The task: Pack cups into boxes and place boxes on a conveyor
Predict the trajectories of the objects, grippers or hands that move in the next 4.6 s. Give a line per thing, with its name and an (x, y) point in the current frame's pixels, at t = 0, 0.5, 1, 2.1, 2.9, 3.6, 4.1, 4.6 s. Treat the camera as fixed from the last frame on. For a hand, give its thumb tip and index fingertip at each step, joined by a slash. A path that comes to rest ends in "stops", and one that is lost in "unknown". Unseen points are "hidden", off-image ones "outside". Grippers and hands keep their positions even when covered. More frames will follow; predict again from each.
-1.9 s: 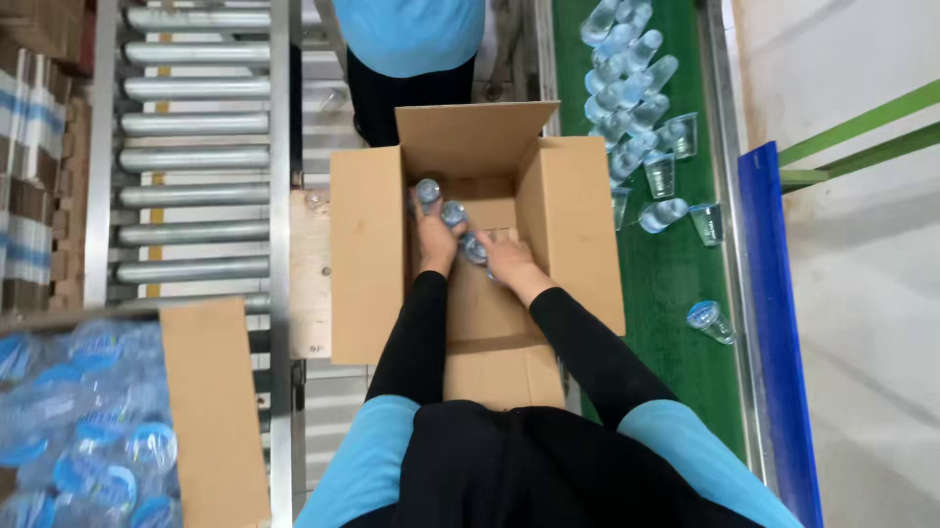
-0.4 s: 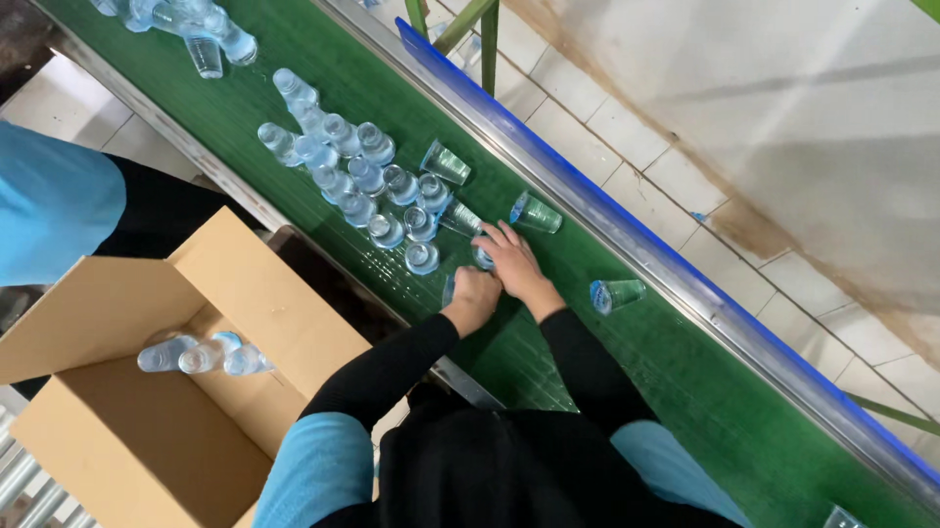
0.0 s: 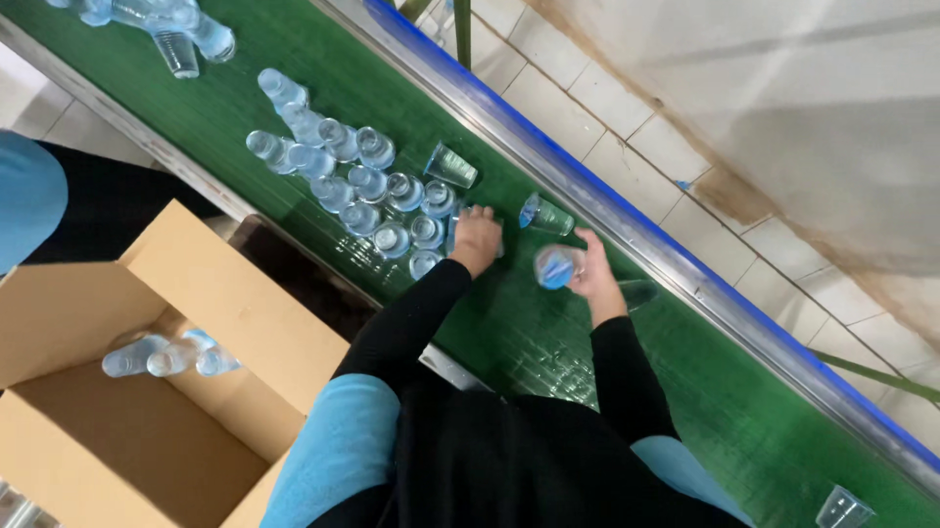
bunch of sealed water cups: (477, 235) (137, 457) (206, 386) hidden hidden hidden hidden hidden
bunch of sealed water cups: (558, 267) (408, 342) (260, 375) hidden hidden hidden hidden hidden
bunch of sealed water cups: hidden hidden hidden (343, 429) (264, 431) hidden hidden hidden
bunch of sealed water cups: hidden hidden hidden (509, 362) (181, 335) hidden hidden hidden
bunch of sealed water cups: hidden hidden hidden hidden hidden (451, 271) (421, 300) (174, 335)
bunch of sealed water cups: hidden hidden hidden hidden hidden (524, 254) (518, 256) (227, 310)
left hand: (491, 233)/(489, 229) (179, 458)/(153, 442) (262, 404)/(222, 380) (359, 472)/(342, 420) (286, 461)/(270, 421) (465, 266)/(440, 260) (462, 325)/(426, 286) (230, 348)/(177, 339)
right hand: (575, 229)/(551, 249) (393, 316)/(388, 306) (286, 406)/(256, 394) (527, 351)/(516, 303) (193, 360)/(169, 334) (515, 271)/(534, 259) (527, 238)/(509, 248) (257, 361)/(228, 270)

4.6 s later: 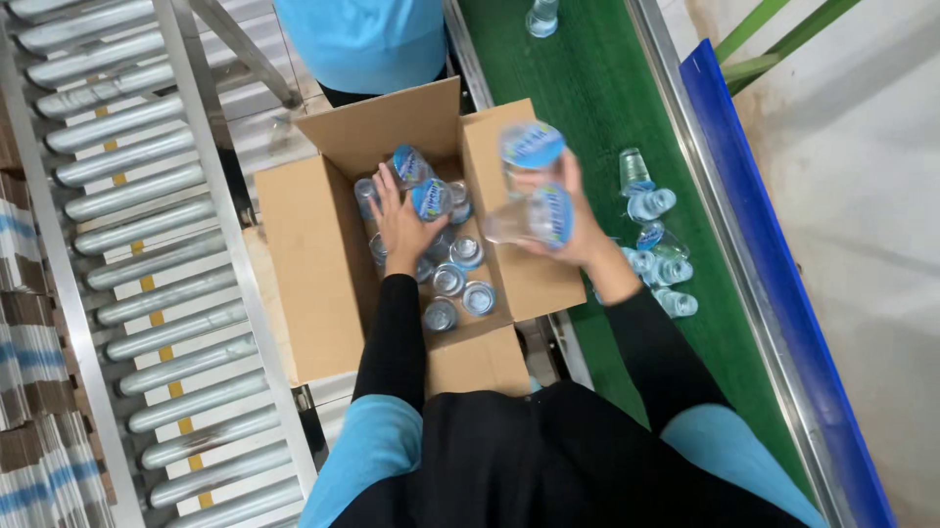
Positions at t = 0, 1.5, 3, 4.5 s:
bunch of sealed water cups: hidden (712, 377) (387, 257) hidden
bunch of sealed water cups: hidden (713, 428) (426, 241) hidden
left hand: (447, 219)/(415, 188) (741, 388)/(719, 380) (400, 238)/(411, 234) (646, 268)/(647, 269)
right hand: (520, 233)/(555, 156) (687, 458)/(697, 447) (435, 286)/(417, 234) (633, 379)/(655, 376)

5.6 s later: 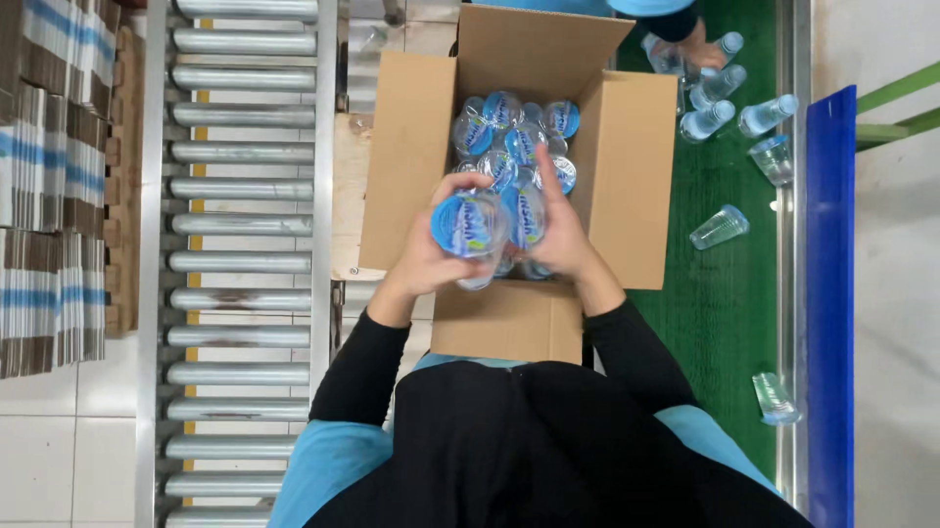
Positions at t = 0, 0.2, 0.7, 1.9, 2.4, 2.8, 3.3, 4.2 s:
bunch of sealed water cups: (470, 227) (487, 212) (509, 198) hidden hidden hidden hidden hidden
bunch of sealed water cups: (526, 217) (534, 255) (547, 239) hidden hidden hidden hidden hidden
bunch of sealed water cups: hidden hidden hidden (718, 258) (688, 224) (519, 130) (513, 139) hidden
bunch of sealed water cups: hidden hidden hidden (702, 383) (740, 288) (572, 117) (565, 133) hidden
left hand: (491, 279)/(494, 215) (520, 231)/(491, 188) (519, 217)/(526, 209) (723, 280)/(729, 257) (685, 247)/(688, 207) (543, 166)/(529, 124) (530, 181)/(522, 145) (669, 280)/(679, 268)
right hand: (499, 256)/(546, 141) (524, 296)/(533, 265) (529, 289)/(553, 279) (720, 357)/(717, 369) (768, 275)/(773, 267) (574, 107)/(592, 81) (539, 187)/(559, 154) (729, 403)/(723, 417)

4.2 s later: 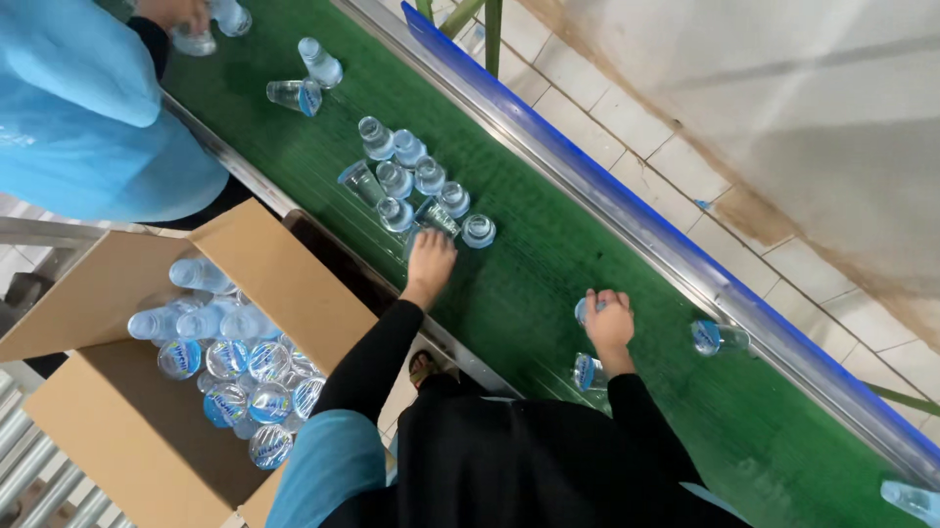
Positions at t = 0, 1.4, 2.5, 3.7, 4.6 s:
bunch of sealed water cups: (429, 232) (164, 389) hidden hidden hidden
bunch of sealed water cups: (593, 311) (269, 371) hidden hidden hidden
bunch of sealed water cups: hidden hidden (533, 348) (267, 452) hidden
bunch of sealed water cups: hidden hidden (580, 252) (283, 421) hidden
left hand: (453, 254)/(448, 241) (212, 372)/(160, 372) (541, 365)/(547, 340) (267, 472)/(260, 446) (470, 248)/(445, 253)
right hand: (590, 290)/(600, 301) (332, 372)/(313, 329) (593, 253)/(609, 219) (293, 448)/(277, 429) (581, 348)/(595, 358)

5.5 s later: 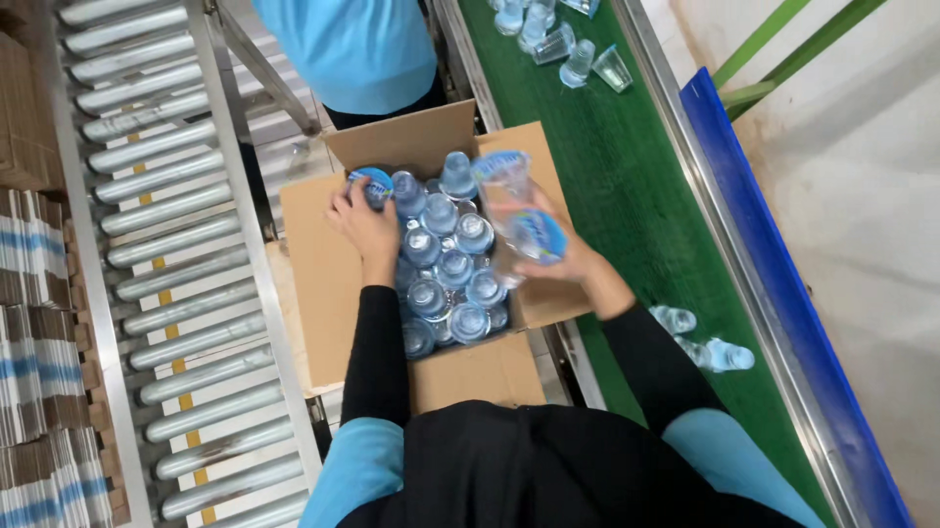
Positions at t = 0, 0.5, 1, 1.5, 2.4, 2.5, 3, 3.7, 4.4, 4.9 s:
bunch of sealed water cups: (519, 208) (415, 192) (404, 170) (471, 147) hidden hidden hidden hidden hidden hidden
bunch of sealed water cups: hidden hidden hidden hidden (611, 212) (623, 206) (684, 231) (396, 273) hidden hidden
bunch of sealed water cups: hidden hidden (703, 427) (703, 427) (709, 435) (711, 452) (686, 390) (502, 197) hidden hidden
bunch of sealed water cups: hidden hidden hidden hidden hidden hidden hidden hidden (649, 304) (615, 352)
bunch of sealed water cups: hidden hidden hidden hidden hidden hidden hidden hidden (662, 330) (707, 399)
left hand: (389, 204)/(368, 180) (375, 198)/(362, 174) (443, 165)/(409, 163) (463, 165)/(459, 146) (621, 210)/(625, 179) (617, 202)/(622, 179) (701, 226)/(694, 226) (442, 299)/(394, 283) (639, 320)/(646, 289) (600, 349)/(651, 346)
right hand: (506, 272)/(495, 212) (407, 235)/(391, 201) (528, 324)/(536, 303) (663, 383)/(713, 351) (724, 448)/(729, 450) (720, 465)/(732, 466) (690, 409)/(706, 396) (469, 263)/(506, 211) (649, 326)/(672, 323) (719, 388)/(702, 393)

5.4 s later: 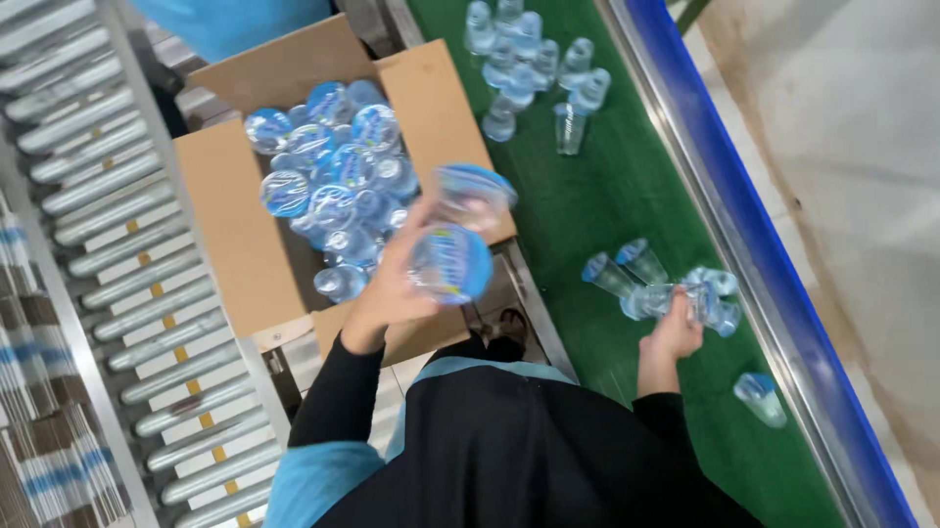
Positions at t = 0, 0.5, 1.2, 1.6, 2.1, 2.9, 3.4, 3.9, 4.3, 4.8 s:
open cardboard box: (341, 191) (341, 191) (337, 200) (281, 199) (340, 210) outside hidden hidden hidden hidden
flattened printed carton: hidden hidden hidden hidden hidden hidden hidden hidden outside (186, 291)
bunch of sealed water cups: (458, 235) (329, 275) hidden hidden hidden hidden hidden hidden hidden hidden
bunch of sealed water cups: (668, 302) (378, 227) hidden hidden hidden hidden hidden hidden hidden hidden
bunch of sealed water cups: hidden hidden (539, 172) (468, 206) hidden hidden hidden hidden hidden hidden
left hand: (439, 318)/(452, 233) (345, 308)/(331, 280) (255, 276)/(232, 299) (227, 305)/(202, 271) (262, 306)/(235, 283) outside (240, 346)/(203, 293) (472, 446)/(315, 437) outside (428, 436)/(424, 356)
right hand: (675, 279)/(687, 301) (369, 255)/(395, 223) (514, 196)/(536, 147) (488, 254)/(490, 183) (373, 217)/(365, 207) (173, 501)/(206, 504) (540, 344)/(515, 289) unknown

